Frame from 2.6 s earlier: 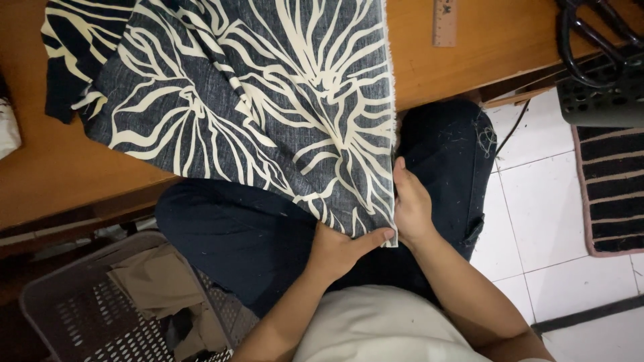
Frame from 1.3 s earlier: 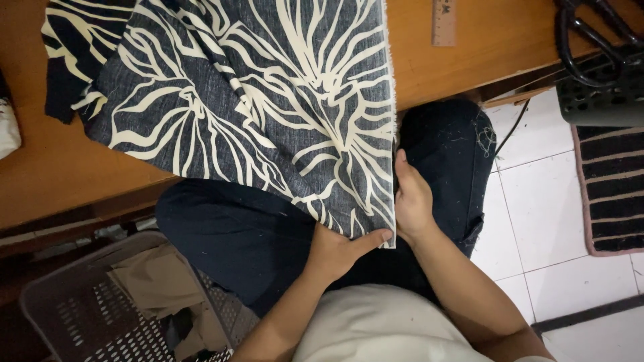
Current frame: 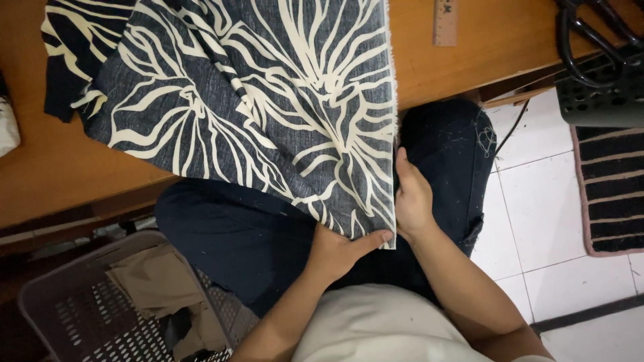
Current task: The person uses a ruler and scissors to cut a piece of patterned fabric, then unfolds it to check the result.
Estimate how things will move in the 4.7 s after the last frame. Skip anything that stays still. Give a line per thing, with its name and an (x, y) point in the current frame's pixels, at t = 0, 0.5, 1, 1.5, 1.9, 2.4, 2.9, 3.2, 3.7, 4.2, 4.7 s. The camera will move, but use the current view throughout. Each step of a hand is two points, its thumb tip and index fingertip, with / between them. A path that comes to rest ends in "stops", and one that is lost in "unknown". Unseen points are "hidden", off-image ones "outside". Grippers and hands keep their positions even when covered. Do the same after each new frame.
small black thread snips: (397, 156) (397, 150) (397, 152) (395, 147) (398, 144) (395, 145) (396, 136) (396, 136) (395, 134) (394, 138) (395, 150)
right hand: (403, 161)/(379, 160) (412, 145)/(374, 160) (412, 142)/(393, 175) (411, 141)/(370, 155) (410, 139)/(371, 147) (400, 142)/(382, 157) (405, 142)/(383, 153) (403, 142)/(380, 149) (407, 139)/(377, 145) (399, 135)/(375, 130) (399, 151)/(382, 147)

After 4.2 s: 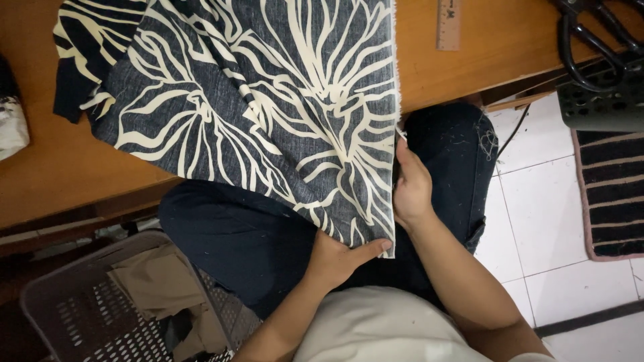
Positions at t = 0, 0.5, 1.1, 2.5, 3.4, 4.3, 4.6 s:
dark fabric with cream floral pattern: (269, 98) (269, 97) (268, 98) (269, 97) (267, 98) (269, 99) (264, 83)
small black thread snips: (397, 146) (397, 158) (396, 141) (399, 133) (396, 133) (397, 163) (404, 169)
left hand: (377, 242)/(357, 192) (374, 242)/(357, 194) (369, 243)/(358, 199) (370, 245)/(358, 199) (384, 245)/(355, 196) (382, 251)/(356, 203) (310, 179)/(317, 157)
right hand: (402, 143)/(378, 138) (402, 158)/(385, 155) (400, 143)/(379, 143) (413, 139)/(380, 149) (400, 130)/(370, 153) (386, 177)/(376, 158) (383, 170)/(383, 171)

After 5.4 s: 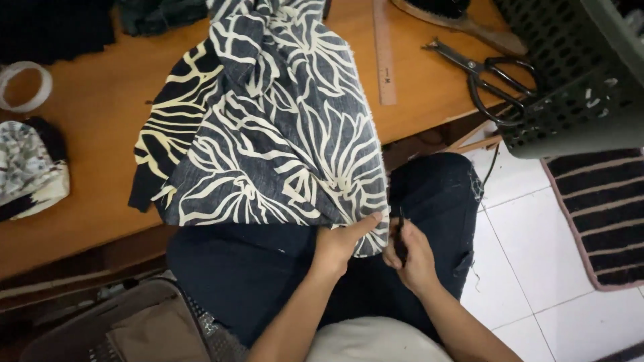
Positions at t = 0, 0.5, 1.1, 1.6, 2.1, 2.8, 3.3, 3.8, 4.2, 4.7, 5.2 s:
small black thread snips: (399, 233) (388, 215) (385, 215) (381, 216) (381, 215) (380, 212) (380, 211) (380, 211) (380, 210) (379, 200) (380, 197)
left hand: (386, 208)/(353, 189) (382, 205)/(353, 184) (380, 203)/(347, 174) (376, 204)/(341, 172) (374, 202)/(349, 177) (375, 203)/(346, 174) stops
right hand: (402, 224)/(385, 228) (392, 198)/(377, 208) (392, 207)/(381, 227) (388, 207)/(373, 226) (390, 204)/(374, 227) (389, 204)/(373, 228) (388, 202)/(369, 229) (388, 201)/(370, 224) (388, 204)/(379, 222) (385, 196)/(371, 215) (383, 198)/(367, 214)

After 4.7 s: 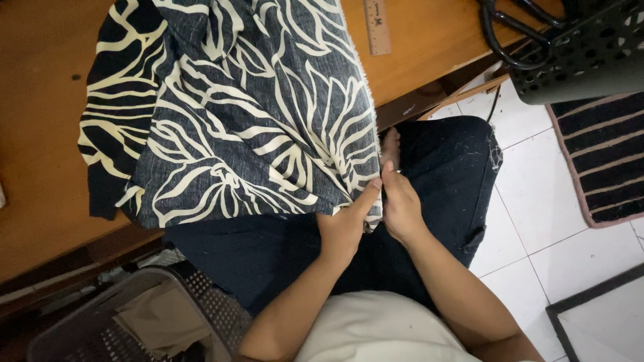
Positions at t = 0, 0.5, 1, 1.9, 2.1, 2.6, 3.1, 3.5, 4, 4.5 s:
small black thread snips: (383, 170) (383, 166) (384, 170) (382, 157) (383, 158) (382, 154) (381, 150) (382, 149) (381, 146) (380, 141)
left hand: (379, 180)/(338, 146) (380, 181)/(340, 148) (381, 182)/(343, 151) (382, 185)/(346, 150) (382, 185)/(346, 150) (381, 186)/(343, 152) (376, 187)/(343, 154) (372, 188)/(344, 162) (375, 194)/(343, 165) (375, 194)/(344, 164)
right hand: (390, 165)/(375, 188) (387, 166)/(370, 187) (385, 163)/(370, 180) (387, 158)/(361, 166) (387, 150)/(355, 167) (380, 151)/(352, 162) (380, 151)/(352, 155) (385, 152)/(355, 160) (378, 152)/(363, 152) (377, 145)/(358, 139)

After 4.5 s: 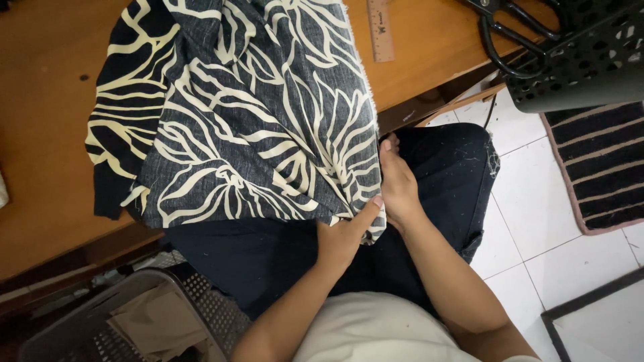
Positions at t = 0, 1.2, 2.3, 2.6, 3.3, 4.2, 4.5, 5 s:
small black thread snips: (382, 145) (382, 139) (380, 133) (380, 134) (378, 130) (380, 130) (384, 144) (381, 130)
left hand: (378, 196)/(346, 166) (374, 205)/(346, 170) (374, 212)/(344, 173) stops
right hand: (380, 148)/(360, 143) (382, 146)/(366, 141) (376, 135)/(378, 132) (379, 134)/(375, 131) (377, 130)/(349, 134) (377, 132)/(378, 125) (387, 148)/(381, 142) (384, 134)/(372, 129)

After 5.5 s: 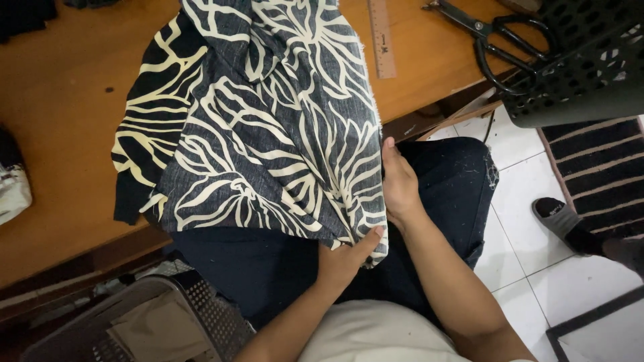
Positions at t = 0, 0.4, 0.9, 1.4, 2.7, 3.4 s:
right hand: (390, 146)/(367, 138) (392, 143)/(362, 139) (396, 145)/(371, 143) (392, 139)/(372, 139) (390, 136)/(361, 143) (388, 129)/(358, 142)

